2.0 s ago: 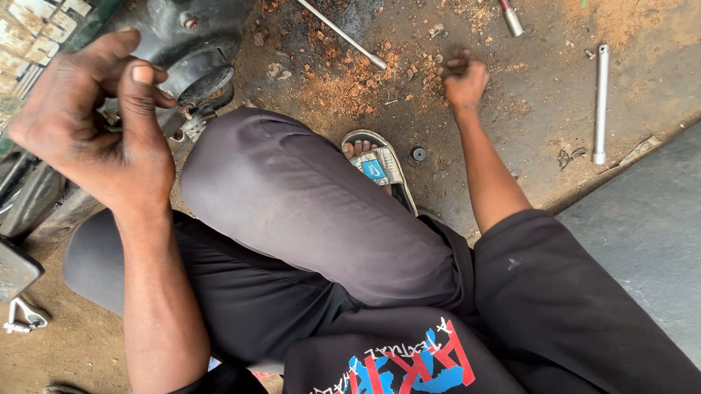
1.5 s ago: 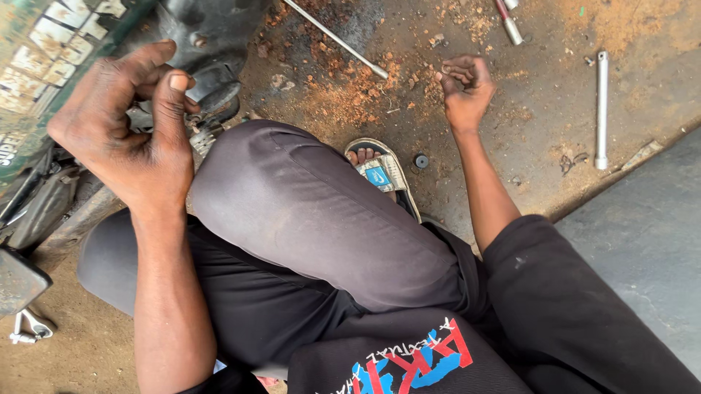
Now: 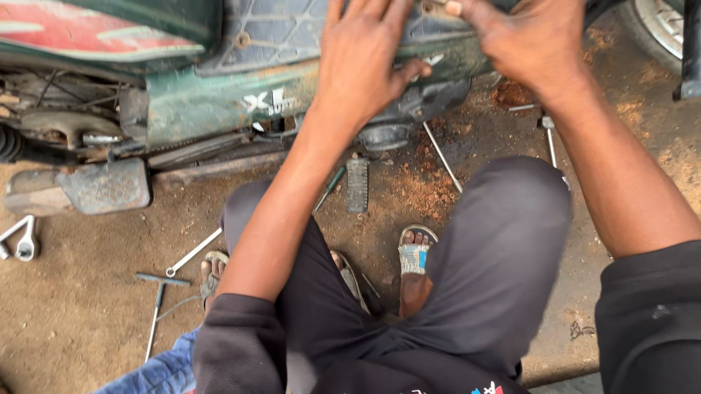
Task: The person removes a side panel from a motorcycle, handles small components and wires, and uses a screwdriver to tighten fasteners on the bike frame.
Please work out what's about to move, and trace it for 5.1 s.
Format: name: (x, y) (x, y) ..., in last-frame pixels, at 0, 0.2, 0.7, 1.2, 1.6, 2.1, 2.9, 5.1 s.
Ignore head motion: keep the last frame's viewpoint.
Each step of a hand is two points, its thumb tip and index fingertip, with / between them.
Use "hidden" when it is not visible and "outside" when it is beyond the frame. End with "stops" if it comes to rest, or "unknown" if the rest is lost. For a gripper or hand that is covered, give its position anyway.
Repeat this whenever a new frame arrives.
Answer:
rusty screw with washer: (437, 7) outside outside (452, 7) (446, 56) (433, 42) (431, 3) hidden
left hand: (424, 64)/outside (426, 76)/outside (411, 69)/(435, 0) (419, 70)/(425, 14) (427, 39)/(422, 10) (425, 40)/(416, 11) (436, 58)/outside (428, 50)/outside
right hand: (464, 4)/outside outside outside (466, 8)/outside (468, 62)/(464, 47) (446, 49)/(440, 36) (455, 9)/outside unknown

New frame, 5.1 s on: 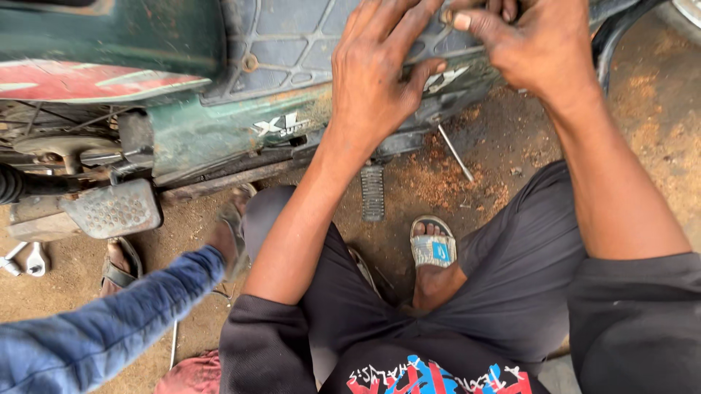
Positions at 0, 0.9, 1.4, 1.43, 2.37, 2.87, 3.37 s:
green-handled screwdriver: hidden hidden (339, 182) (339, 182) (422, 107) (532, 8) outside
rusty screw with washer: hidden (451, 8) (442, 13) (440, 13) (440, 3) (432, 6) (434, 6)
left hand: (440, 63)/outside (435, 60)/outside (427, 61)/(429, 7) (427, 59)/(429, 7) (425, 62)/outside (415, 63)/(430, 3) (422, 70)/(436, 0)

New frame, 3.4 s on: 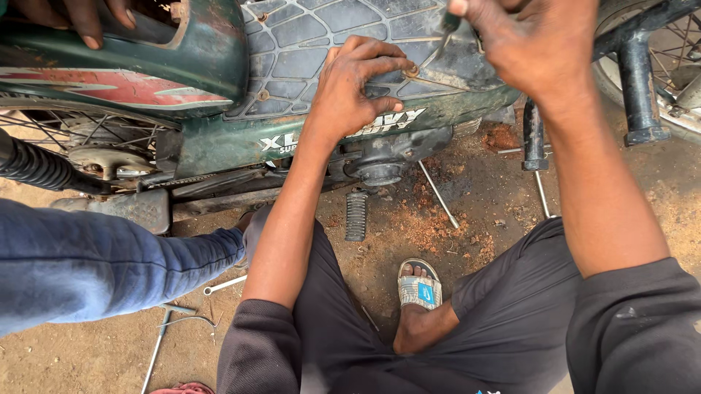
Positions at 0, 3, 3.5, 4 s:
left hand: (403, 115)/(412, 66) (440, 28)/(438, 25) (451, 33)/(435, 19) (444, 37)/(443, 26)

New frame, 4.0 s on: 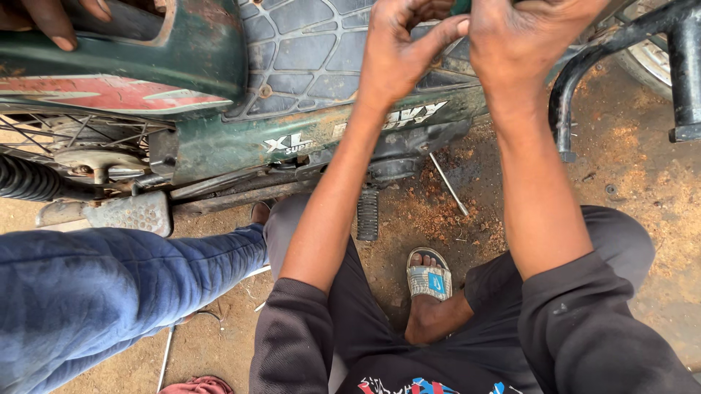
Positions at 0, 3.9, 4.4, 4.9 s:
left hand: (463, 19)/(461, 6) (490, 9)/(488, 30) (455, 38)/(450, 45) (474, 37)/(463, 25)

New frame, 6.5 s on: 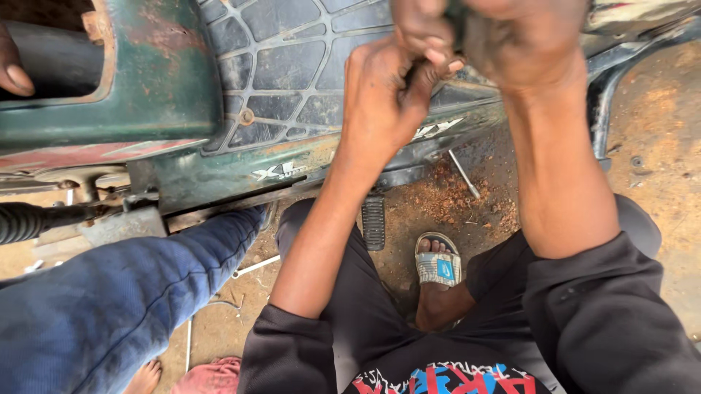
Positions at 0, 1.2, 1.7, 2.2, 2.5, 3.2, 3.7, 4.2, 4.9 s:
green-handled screwdriver: (456, 27) (480, 35) (478, 27) (506, 27) (523, 44) (500, 48) (603, 66) (540, 50) (459, 47)
rusty screw with washer: hidden (453, 74) (451, 63) (454, 65) (456, 66) (460, 68) (459, 58) (461, 57) (450, 42)
left hand: (442, 54)/(436, 53) (435, 61)/(453, 38) (430, 50)/(453, 28) (451, 67)/(477, 27) (459, 68)/(490, 39) (430, 88)/(462, 54) (459, 65)/(458, 41) (457, 64)/(459, 42) (446, 52)/(449, 29)
right hand: outside/(442, 22) outside outside outside (581, 3)/(616, 21) outside/(578, 10) outside (559, 20)/(565, 2) (476, 54)/(475, 26)

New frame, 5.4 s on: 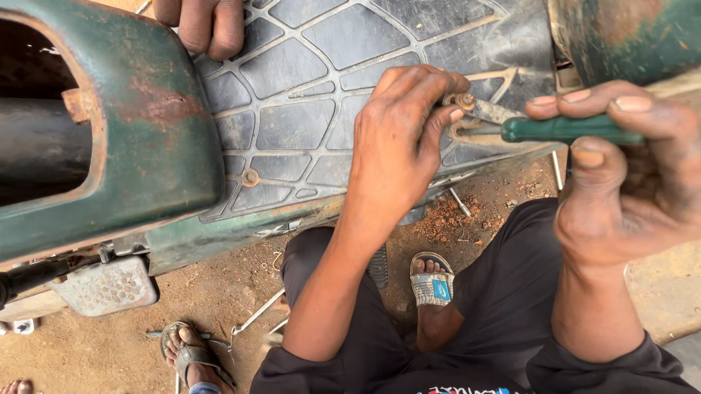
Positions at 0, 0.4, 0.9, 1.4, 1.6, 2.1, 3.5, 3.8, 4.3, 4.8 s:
green-handled screwdriver: (542, 130) (485, 119) (519, 141) (545, 157) (515, 173) (584, 166) (588, 157) (606, 159) (606, 137) (499, 108)
rusty screw with washer: (462, 103) (459, 104) (456, 106) (455, 111) (455, 113) (454, 118) (464, 126) (459, 131) (455, 109) (459, 96)
left hand: (456, 109)/(461, 85) (452, 112)/(453, 86) (444, 111)/(452, 90) (464, 120)/(471, 98) (453, 118)/(473, 94) (440, 130)/(456, 105) (447, 129)/(463, 115) (454, 132)/(465, 116) (451, 113)/(458, 90) (456, 101)/(458, 78)
right hand: (587, 128)/(606, 107) (490, 115)/(473, 107) (555, 153)/(551, 131) (553, 151)/(538, 158) (543, 175)/(529, 164) (616, 198)/(628, 162) (613, 162)/(625, 97) (648, 168)/(675, 83) (600, 122)/(583, 112) (444, 118)/(486, 94)

